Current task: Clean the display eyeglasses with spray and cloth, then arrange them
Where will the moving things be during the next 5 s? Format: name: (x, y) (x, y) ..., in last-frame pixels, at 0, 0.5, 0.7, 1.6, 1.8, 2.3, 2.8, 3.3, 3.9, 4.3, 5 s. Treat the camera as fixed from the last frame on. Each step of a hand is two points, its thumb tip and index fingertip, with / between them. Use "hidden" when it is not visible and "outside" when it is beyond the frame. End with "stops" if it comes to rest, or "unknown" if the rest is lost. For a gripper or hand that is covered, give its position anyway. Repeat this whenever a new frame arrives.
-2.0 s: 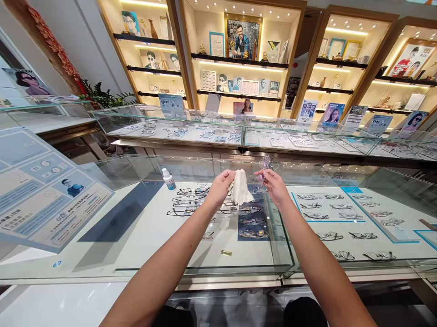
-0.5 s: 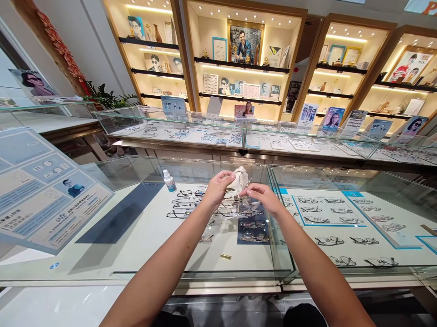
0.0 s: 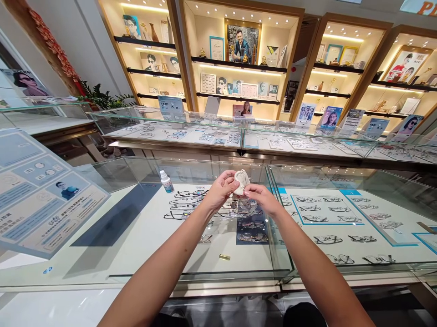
left hand: (241, 183)/(237, 175) (246, 186)/(243, 182) (243, 182)/(240, 187) (239, 179)/(241, 184) (246, 186)/(241, 183) (245, 186)/(242, 182) (239, 179)/(242, 182) (237, 177)/(240, 187) (239, 178)/(237, 188) (246, 186)/(242, 181) (238, 177)/(243, 181)
right hand: (244, 192)/(243, 197) (244, 194)/(243, 200) (241, 196)/(238, 202) (244, 192)/(241, 198) (243, 193)/(240, 198) (245, 191)/(242, 196) (245, 191)/(242, 197) (241, 194)/(238, 199) (240, 195)/(238, 201) (244, 190)/(242, 193) (257, 180)/(253, 184)

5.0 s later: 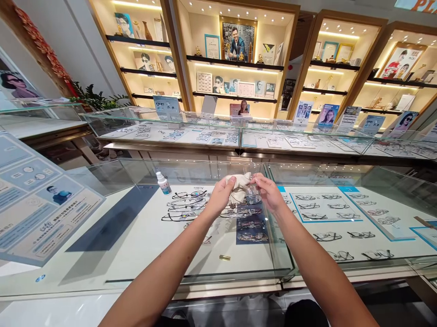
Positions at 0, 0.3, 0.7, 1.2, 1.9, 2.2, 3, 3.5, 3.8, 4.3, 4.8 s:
cream cleaning cloth: (239, 186) (246, 198) (246, 195) (244, 197) (246, 197) (246, 198) (251, 197) (249, 200) (251, 197) (250, 198) (245, 199)
thin-framed eyeglasses with tag: (247, 185) (246, 183) (246, 182) (245, 181) (247, 183) (247, 182) (249, 182) (247, 181) (249, 180) (249, 180) (267, 169)
left hand: (237, 177)/(241, 181) (249, 188)/(253, 193) (248, 187)/(250, 195) (247, 188)/(252, 187) (252, 192)/(251, 187) (250, 187)/(250, 188) (253, 196)/(254, 191) (247, 184)/(248, 191) (253, 193)/(253, 188) (247, 185)/(250, 190) (243, 182)/(246, 186)
right hand: (255, 180)/(251, 184) (251, 182)/(247, 185) (250, 183)/(246, 185) (246, 187)/(240, 185) (248, 184)/(249, 186) (249, 185)/(249, 189) (253, 180)/(253, 183) (249, 183)/(249, 186) (251, 182)/(251, 184) (252, 180)/(252, 183) (271, 169)/(270, 171)

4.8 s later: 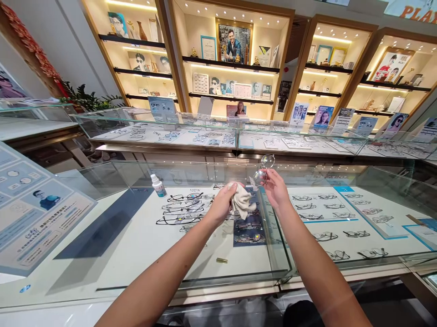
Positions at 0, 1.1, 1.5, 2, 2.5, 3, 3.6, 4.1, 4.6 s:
cream cleaning cloth: (242, 201) (264, 253) stops
thin-framed eyeglasses with tag: (264, 170) (259, 167) (228, 172) (221, 175) (224, 155) (220, 162) (213, 127) (215, 129) (218, 128)
left hand: (240, 184)/(243, 188) (255, 207)/(251, 217) (230, 184)/(214, 168) (227, 182)/(214, 168) (223, 179)/(210, 168) (214, 165)/(198, 155) (209, 132)/(180, 111) (210, 131)/(183, 113) (211, 132)/(186, 114)
right hand: (267, 170)/(266, 173) (262, 173)/(262, 175) (242, 173)/(240, 177) (230, 174)/(229, 179) (228, 134)/(229, 134) (239, 135)/(240, 134) (230, 140)/(242, 114) (230, 140)/(248, 118) (232, 138)/(247, 118)

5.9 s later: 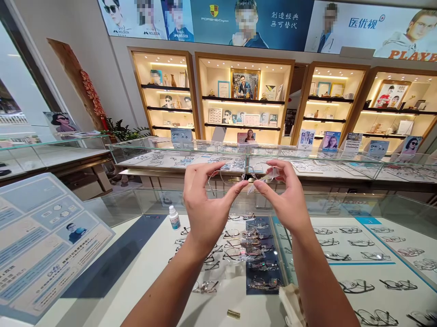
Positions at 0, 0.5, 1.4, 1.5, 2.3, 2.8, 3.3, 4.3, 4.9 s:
thin-framed eyeglasses with tag: (244, 179) (249, 174) (247, 172) (247, 171) (245, 172) (247, 185) (247, 192) (246, 171) (246, 171)
left hand: (246, 179)/(226, 164) (245, 180)/(228, 164) (245, 179)/(228, 164) (243, 177)/(227, 164) (243, 177)/(227, 161) (240, 186)/(240, 169) (245, 193)/(241, 171) (258, 185)/(253, 192) (253, 183)/(248, 184)
right hand: (257, 181)/(266, 164) (260, 179)/(271, 162) (271, 169)/(273, 159) (275, 166)/(269, 162) (276, 167)/(262, 167) (259, 183)/(256, 185) (253, 189)/(252, 195) (254, 180)/(250, 183) (248, 188)/(240, 187)

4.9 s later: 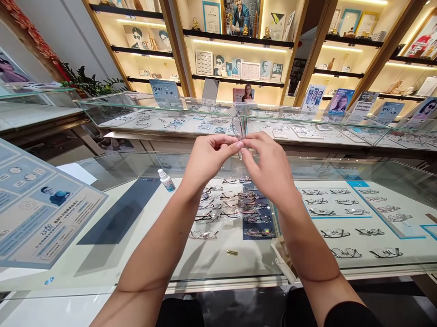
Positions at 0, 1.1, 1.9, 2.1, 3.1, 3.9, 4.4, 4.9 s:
thin-framed eyeglasses with tag: (240, 128) (243, 173) (247, 168) (245, 153) (242, 138) (231, 132) (228, 134) (235, 136)
left hand: (247, 143)/(242, 146) (244, 185)/(240, 185) unknown
right hand: (242, 149)/(231, 148) (251, 146)/(266, 166) (251, 146)/(267, 168) (252, 145)/(272, 166) (247, 148)/(248, 156) (279, 130)/(281, 123) (273, 130)/(279, 113) (250, 142)/(235, 127)

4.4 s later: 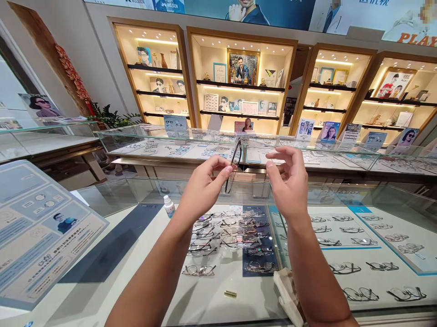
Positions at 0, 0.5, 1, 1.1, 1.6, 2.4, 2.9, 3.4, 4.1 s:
thin-framed eyeglasses with tag: (234, 166) (240, 168) (241, 167) (242, 165) (239, 163) (242, 161) (242, 162) (229, 173) (244, 181)
small white spray bottle: (169, 207) (169, 207) (169, 207) (169, 207) (169, 207) (169, 207) (170, 207) (166, 202) (161, 193)
left hand: (233, 167)/(232, 171) (240, 169)/(239, 173) (241, 170)/(239, 174) (236, 166)/(235, 170) (224, 156)/(221, 159) (215, 160)/(217, 158) (179, 201)/(161, 194) unknown
right hand: (270, 163)/(275, 149) (252, 173)/(241, 162) (251, 174)/(241, 164) (254, 171)/(248, 161) (255, 171)/(251, 171) (245, 176)/(238, 176) (245, 177)/(238, 180) (220, 192)/(215, 193) (231, 202)/(227, 200)

